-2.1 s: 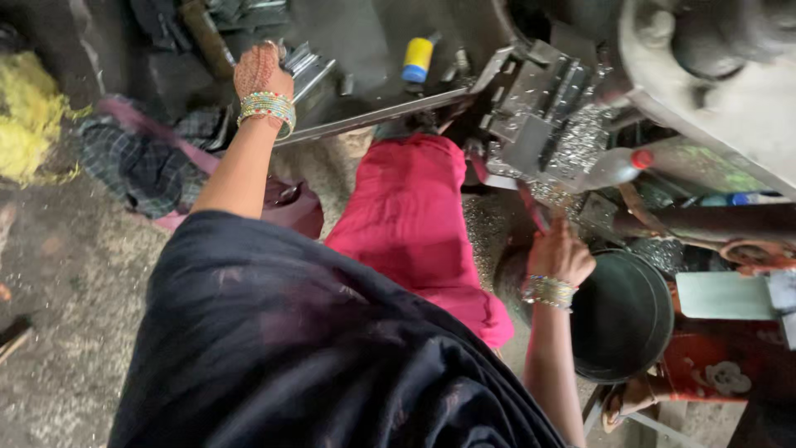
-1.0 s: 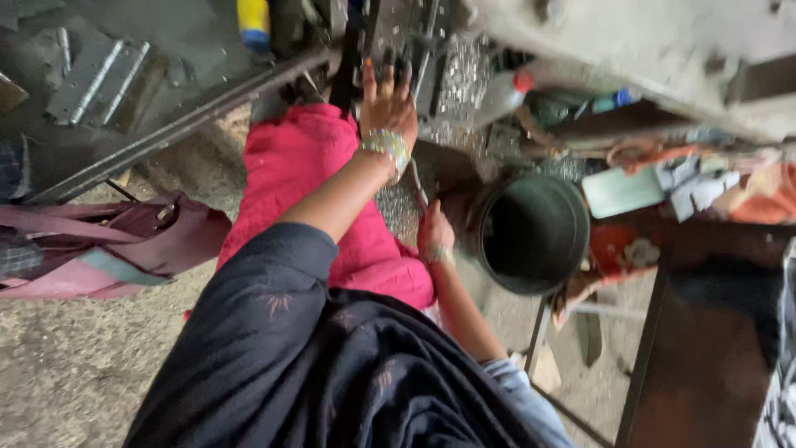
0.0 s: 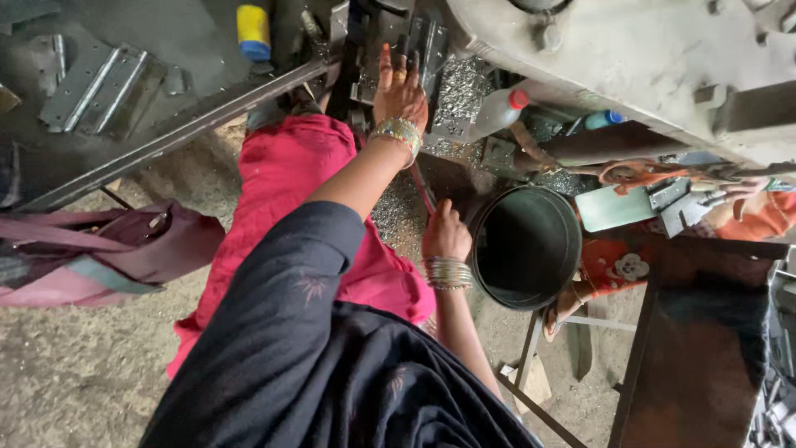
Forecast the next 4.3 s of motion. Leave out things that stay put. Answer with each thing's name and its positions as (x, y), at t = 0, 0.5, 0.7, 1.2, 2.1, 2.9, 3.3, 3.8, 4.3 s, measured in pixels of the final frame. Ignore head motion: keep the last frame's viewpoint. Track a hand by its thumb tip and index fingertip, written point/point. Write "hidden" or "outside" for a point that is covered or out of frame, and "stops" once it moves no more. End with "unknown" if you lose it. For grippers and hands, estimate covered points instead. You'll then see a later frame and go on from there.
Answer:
bent metal lever with red grip: (424, 197) (416, 209) (418, 212) (426, 176) (415, 211) (420, 206) (425, 206) stops
steel hinge: (410, 52) (416, 28) (412, 30) (420, 85) (406, 73) (411, 65) (415, 35) hidden hidden
steel hinge: (87, 88) (87, 88) (87, 88) (87, 88) (87, 88) (87, 88) (87, 88) (87, 88) (71, 79)
left hand: (415, 104)/(408, 88) (420, 60)/(419, 35) (423, 72)/(421, 54) (417, 120)/(424, 105) (415, 120)/(408, 109) (424, 105)/(416, 96) (422, 72)/(415, 57) (221, 105)/(213, 97) (121, 104)/(108, 93)
right hand: (425, 230)/(437, 223) (428, 231)/(440, 221) (426, 232)/(435, 223) (441, 200)/(449, 197) (419, 222)/(431, 206) (424, 234)/(442, 219) (428, 230)/(437, 224) (431, 236)/(442, 226) (430, 226)/(445, 217)

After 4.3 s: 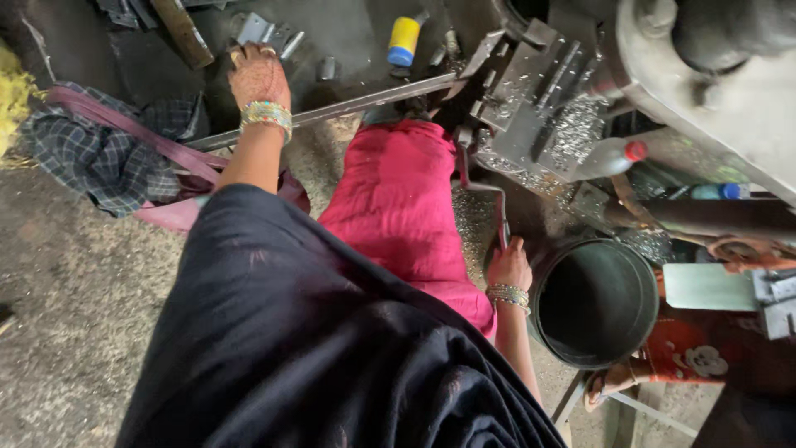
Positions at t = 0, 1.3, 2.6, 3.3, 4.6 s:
bent metal lever with red grip: (502, 224) (523, 214) (488, 226) (498, 211) (514, 212)
steel hinge: (257, 35) (538, 142) (521, 117) (541, 96) (581, 92)
left hand: (270, 66)/(263, 55) (530, 174)/(530, 161) (512, 155)/(507, 147) (525, 135)/(514, 128) (569, 146)/(587, 124)
right hand: (498, 247)/(515, 243) (519, 227)/(536, 235) (485, 241)/(500, 238) (487, 247)/(504, 242) (513, 229)/(526, 229)

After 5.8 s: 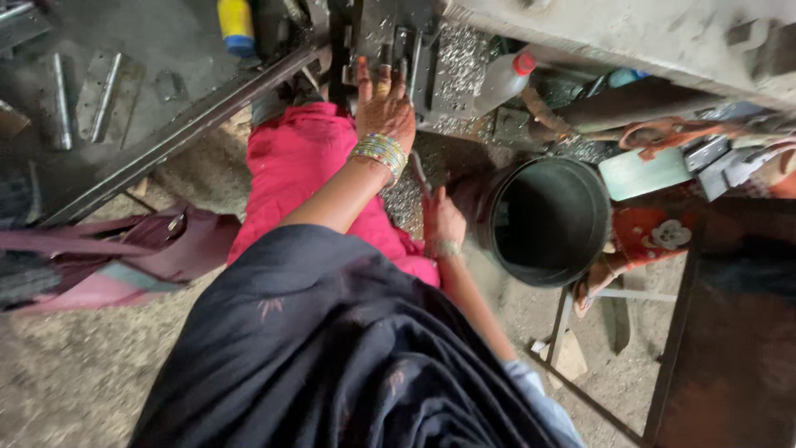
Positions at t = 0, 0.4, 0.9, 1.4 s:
steel hinge: (398, 56) (385, 60) (398, 41) (394, 18)
left hand: (404, 109)/(399, 93) (403, 105)/(401, 87) (403, 89)/(403, 70) (404, 66)/(397, 58)

